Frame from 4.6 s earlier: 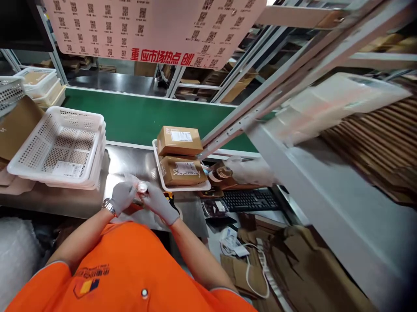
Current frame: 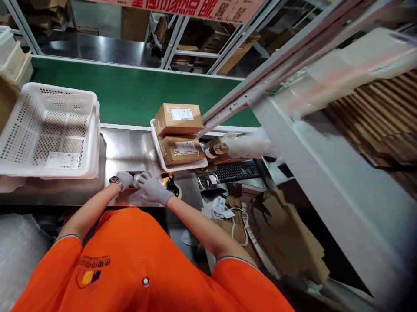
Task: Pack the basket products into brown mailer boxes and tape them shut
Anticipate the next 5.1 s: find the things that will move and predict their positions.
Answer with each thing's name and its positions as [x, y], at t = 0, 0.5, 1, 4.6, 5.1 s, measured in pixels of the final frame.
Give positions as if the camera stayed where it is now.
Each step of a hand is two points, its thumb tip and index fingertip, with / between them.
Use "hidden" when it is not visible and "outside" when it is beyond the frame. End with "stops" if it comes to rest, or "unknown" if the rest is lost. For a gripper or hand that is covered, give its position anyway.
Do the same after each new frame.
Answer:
right hand: [140, 196]/[137, 186] [143, 177]/[145, 181] [144, 177]/[144, 182] [145, 185]/[139, 180] [140, 183]/[139, 181]

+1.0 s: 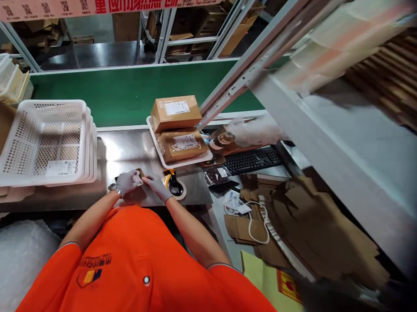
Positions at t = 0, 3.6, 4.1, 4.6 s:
pink and white wrapped product: [137, 179] [133, 189] [135, 188] hidden
left hand: [137, 181]/[136, 174] [129, 195]/[131, 187] [133, 192]/[127, 185] [132, 188]/[124, 180]

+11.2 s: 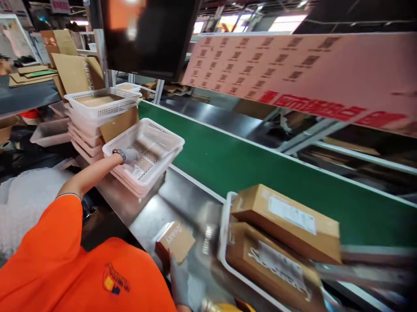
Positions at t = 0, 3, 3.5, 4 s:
white shipping label: hidden outside [243, 300] [235, 283]

